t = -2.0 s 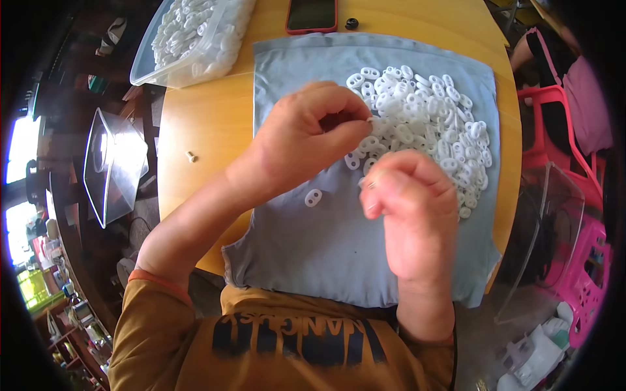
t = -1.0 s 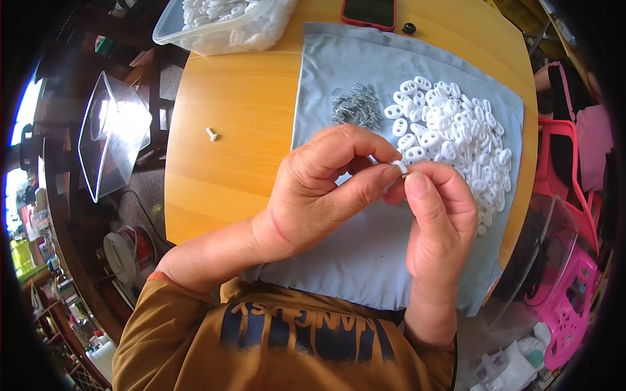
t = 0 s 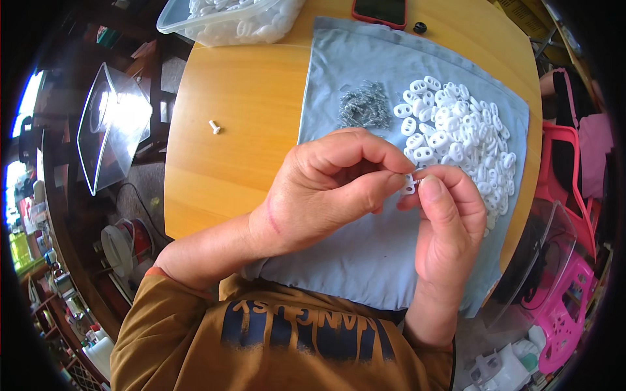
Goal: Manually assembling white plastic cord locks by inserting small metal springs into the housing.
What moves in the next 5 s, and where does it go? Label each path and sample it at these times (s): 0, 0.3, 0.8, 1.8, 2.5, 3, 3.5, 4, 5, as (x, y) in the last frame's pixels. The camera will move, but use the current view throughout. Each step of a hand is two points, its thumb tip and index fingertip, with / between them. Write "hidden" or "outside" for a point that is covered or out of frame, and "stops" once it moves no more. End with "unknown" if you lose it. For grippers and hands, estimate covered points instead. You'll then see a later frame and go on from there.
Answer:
white plastic cord lock plunger: (408, 185) (407, 183) (403, 181) (405, 175) (415, 182) (408, 183) (404, 181) (401, 179) (363, 115)
small metal spring: (418, 182) (416, 182) hidden hidden (427, 181) (422, 182) (417, 184) (406, 163) (377, 114)
left hand: (391, 183)/(398, 170) (391, 183)/(401, 171) (392, 183)/(402, 168) (399, 182)/(404, 158) (392, 196)/(400, 177) (392, 194)/(401, 172) (392, 191)/(398, 172) (392, 191)/(396, 172) (354, 122)/(353, 101)
right hand: (432, 180)/(421, 174) (428, 181)/(420, 176) (418, 185)/(412, 183) (427, 181)/(417, 169) (428, 186)/(430, 169) (422, 188)/(420, 181) (418, 190)/(417, 181) (414, 186)/(410, 183) (367, 203)/(364, 185)

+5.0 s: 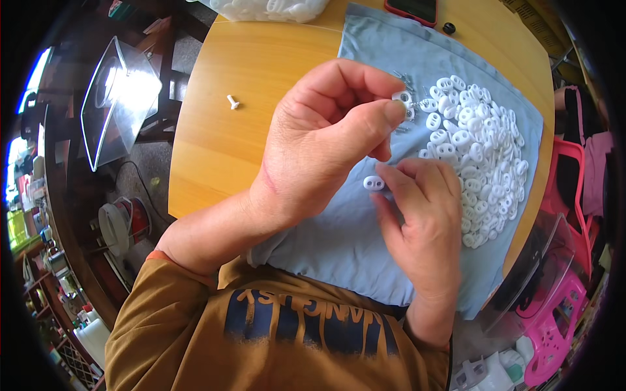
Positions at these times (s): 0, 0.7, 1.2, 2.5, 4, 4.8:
white plastic cord lock plunger: (403, 103) (425, 155) (430, 180) (431, 178) (445, 187) (441, 185)
small metal spring: (417, 104) (438, 158) (443, 181) hidden hidden hidden
white oval cord lock housing: (374, 183) (452, 168) (454, 173) (446, 174) (456, 178) (448, 184)
left hand: (395, 108)/(393, 87) (410, 158)/(421, 133) (422, 186)/(432, 164) (425, 185)/(430, 162) (433, 193)/(452, 149) (428, 200)/(445, 170)
right hand: (388, 194)/(388, 175) (463, 178)/(457, 154) (470, 176)/(459, 154) (445, 186)/(453, 163) (452, 199)/(462, 153) (449, 199)/(449, 161)

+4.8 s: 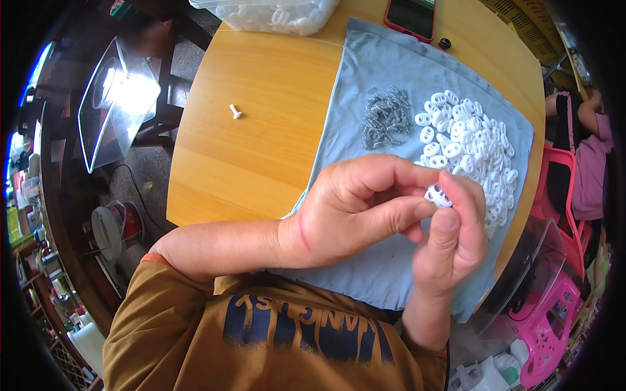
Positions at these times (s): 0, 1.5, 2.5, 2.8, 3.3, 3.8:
white oval cord lock housing: (440, 195) (424, 174) hidden hidden hidden hidden
left hand: (421, 211)/(438, 183) (407, 157)/(414, 153) (311, 34)/outside (380, 219)/(409, 206) (385, 196)/(409, 186) (402, 181)/(431, 164)
right hand: (441, 210)/(442, 175) (427, 194)/(452, 162) (481, 224)/(481, 195) (507, 347)/(499, 310) (524, 334)/(505, 301) (531, 309)/(514, 276)

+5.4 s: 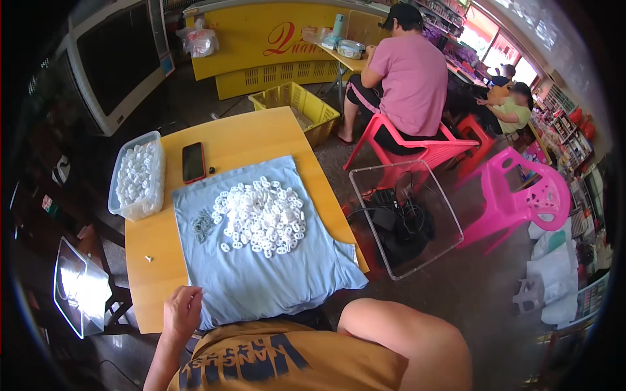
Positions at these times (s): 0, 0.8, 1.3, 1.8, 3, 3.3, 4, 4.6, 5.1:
white oval cord lock housing: hidden hidden (219, 302) (216, 306) (185, 276) (187, 274) (190, 249) (186, 250) (187, 264)
left hand: (198, 295)/(198, 293) (220, 306)/(218, 301) (218, 309)/(217, 305) (211, 311)/(212, 308) (181, 288)/(181, 283) (184, 288)/(183, 280) (193, 261)/(192, 249) (192, 261)/(190, 248) (195, 273)/(195, 259)

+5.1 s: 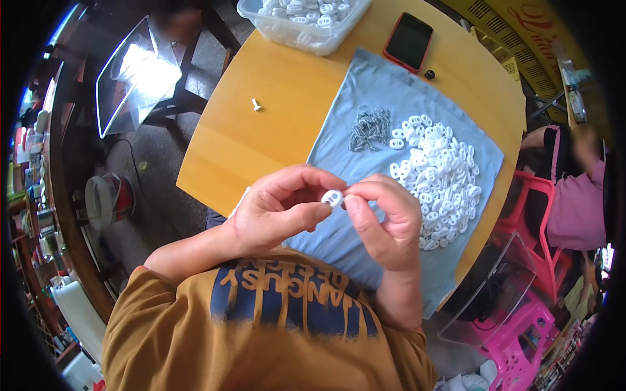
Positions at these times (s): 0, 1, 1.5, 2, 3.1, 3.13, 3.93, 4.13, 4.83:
white oval cord lock housing: (332, 199) (314, 209) (317, 210) (314, 210) hidden hidden (332, 194) (332, 194) hidden
small metal spring: hidden hidden (363, 166) (362, 166) (359, 243) (358, 247) (350, 238) (354, 232) (338, 244)
left hand: (327, 210)/(341, 185) (308, 216)/(324, 203) (306, 219)/(323, 205) (306, 217)/(321, 205) (314, 214)/(334, 196) (317, 217)/(338, 198) (337, 239)/(350, 232) (341, 228)/(356, 225) (394, 182)/(408, 174)
right hand: (351, 199)/(351, 195) (364, 186)/(365, 154) (379, 195)/(381, 179) (372, 173)/(376, 169) (366, 240)/(371, 240) (365, 245)/(371, 245) (356, 239)/(358, 237) (362, 236)/(360, 233) (348, 247)/(350, 244)

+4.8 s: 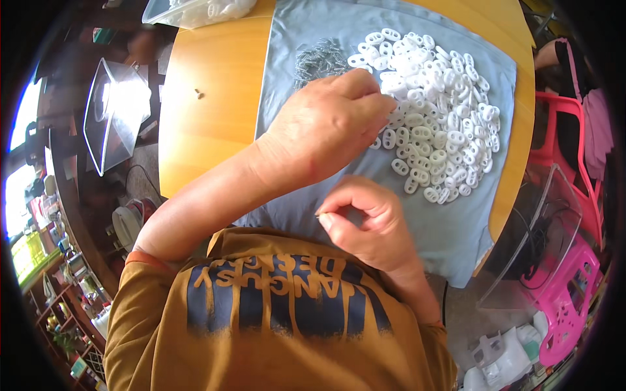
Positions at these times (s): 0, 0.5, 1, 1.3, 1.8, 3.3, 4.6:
small metal spring: (318, 215) (310, 219) (309, 217) (327, 214) (318, 212) (355, 195) (343, 198)
white plastic cord lock plunger: hidden hidden hidden hidden hidden (331, 192) (318, 195)
left hand: (371, 122)/(385, 107) (365, 134)/(374, 119) (396, 113)/(395, 99) (381, 113)/(381, 108) (398, 125)/(394, 116) (321, 199)/(330, 182) (311, 205)/(315, 185)
right hand: (327, 218)/(328, 213) (321, 221)/(322, 216) (321, 221)/(322, 216) (334, 218)/(333, 215) (331, 214)/(330, 210) (352, 199)/(348, 194) (337, 207)/(339, 198)

